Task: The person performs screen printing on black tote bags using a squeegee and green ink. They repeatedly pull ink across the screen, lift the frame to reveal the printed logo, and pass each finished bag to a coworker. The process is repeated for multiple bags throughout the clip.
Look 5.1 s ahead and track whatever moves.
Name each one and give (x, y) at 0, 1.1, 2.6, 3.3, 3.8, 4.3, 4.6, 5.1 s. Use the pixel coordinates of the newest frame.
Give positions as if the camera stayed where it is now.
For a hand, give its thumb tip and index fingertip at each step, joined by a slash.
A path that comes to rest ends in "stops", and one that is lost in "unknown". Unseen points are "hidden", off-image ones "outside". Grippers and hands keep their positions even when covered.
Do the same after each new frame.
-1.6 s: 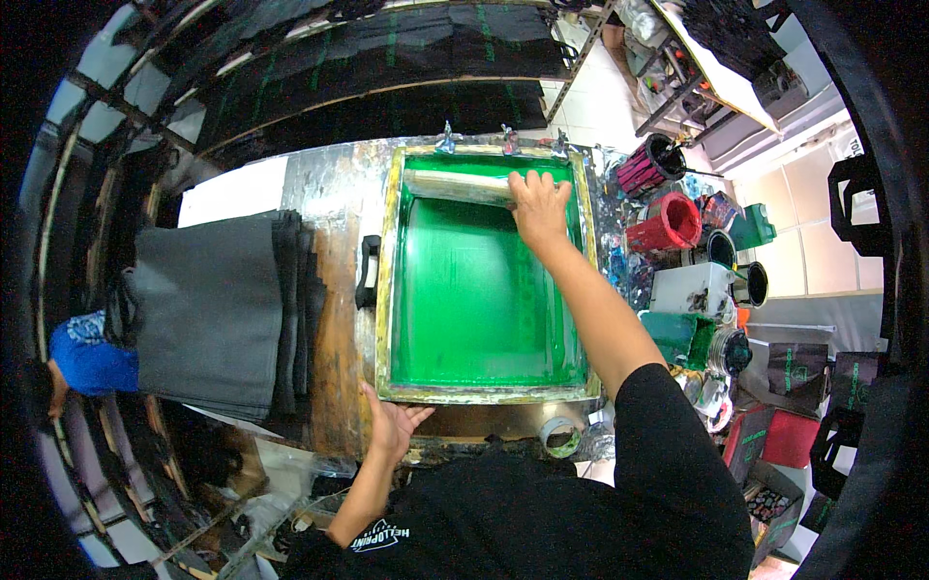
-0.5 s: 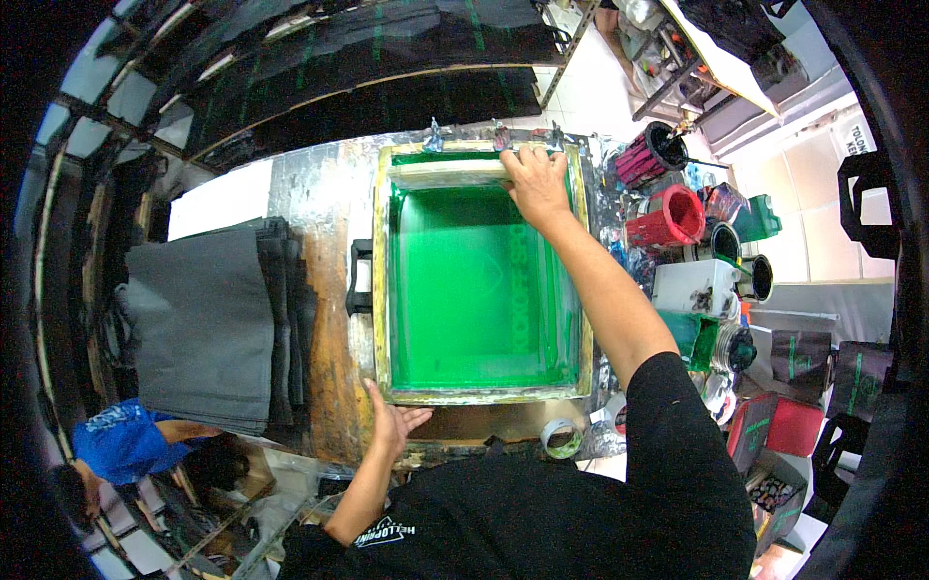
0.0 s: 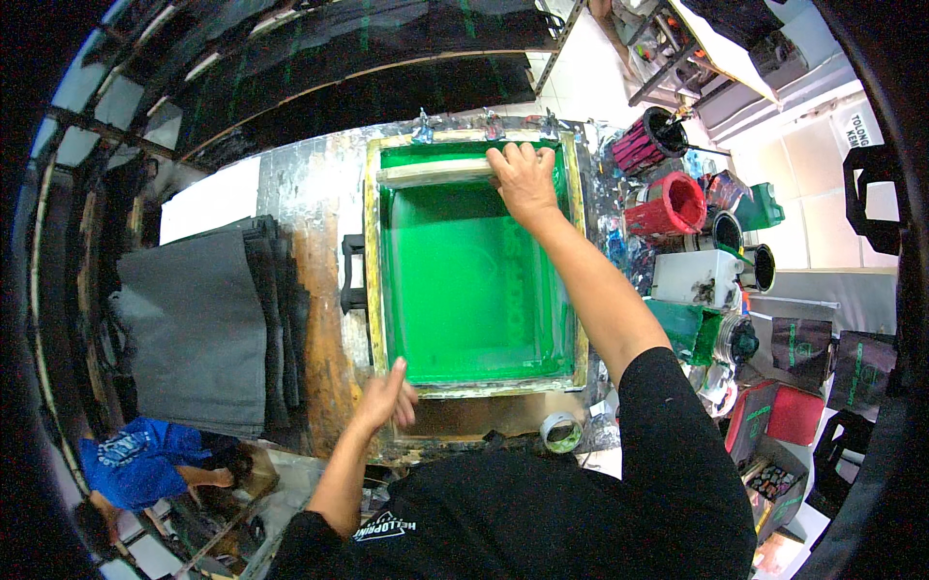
wooden squeegee: (456, 173) (469, 270) (478, 384) (467, 225) (456, 177) (465, 167) (465, 177) (489, 151)
screen printing frame with green ink: (476, 268) (476, 268) (477, 283) (482, 285) (473, 251) (455, 220) (450, 227) (466, 205)
black tote bag: (351, 273) (351, 273) hidden (479, 290) (447, 357) (239, 354) (246, 339) (175, 570)
left hand: (404, 363)/(409, 401) (451, 281)/(419, 275) (392, 392)/(352, 359) (404, 343)/(371, 334) (348, 316)/(343, 298) (164, 425)/(159, 413) (181, 411)/(183, 407) (396, 489)/(385, 479)
right hand: (502, 172)/(491, 156) (514, 268)/(507, 259) (505, 403)/(535, 365) (521, 234)/(615, 189) (533, 183)/(620, 145) (576, 184)/(633, 153) (575, 200)/(625, 154) (586, 177)/(624, 128)

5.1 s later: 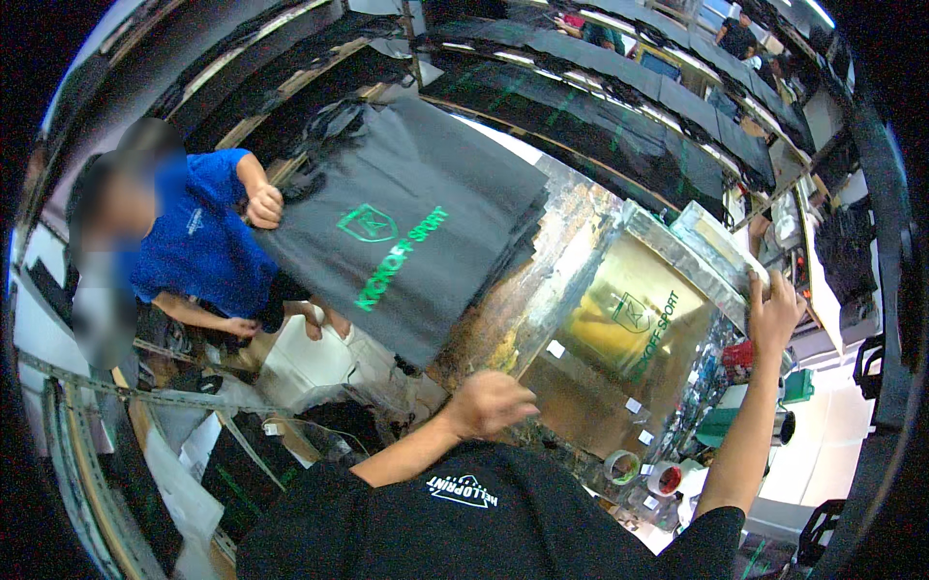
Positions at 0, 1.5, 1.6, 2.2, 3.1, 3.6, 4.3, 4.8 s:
wooden squeegee: (723, 249) (740, 249) (732, 246) (735, 234) (737, 234) (735, 233) (659, 330) (617, 365)
screen printing frame with green ink: (694, 268) (704, 260) (695, 260) (698, 254) (696, 265) (695, 264) (659, 303) (640, 320)
black tote bag: hidden (431, 184) (429, 188) (518, 238) (592, 300) (623, 328) (574, 262) (574, 262)
left hand: (529, 409)/(525, 397) (495, 270)/(483, 268) (488, 266)/(482, 266) (604, 338)/(596, 330) unknown
right hand: (755, 278)/(771, 271) (773, 271)/(788, 257) (766, 270)/(780, 266) (768, 254)/(779, 268) (763, 245)/(776, 264) (761, 247)/(776, 264) (679, 366)/(703, 343) (635, 400)/(653, 374)

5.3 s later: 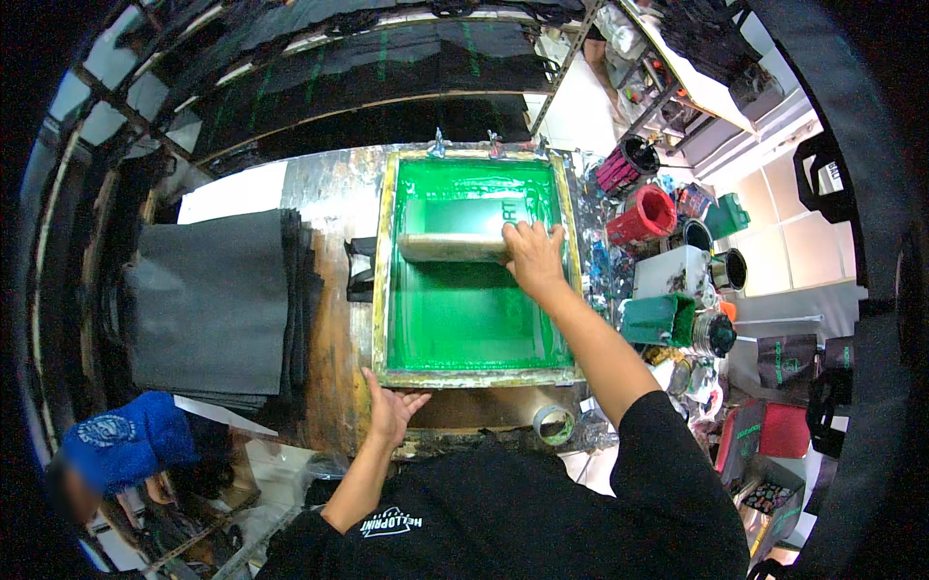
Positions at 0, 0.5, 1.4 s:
wooden squeegee: (467, 249) (465, 180) (467, 225)
left hand: (361, 367)/(396, 370) (377, 364)/(411, 411) (447, 234)/(421, 224)
right hand: (511, 263)/(506, 231) (499, 193)/(498, 160) (506, 229)/(498, 214)

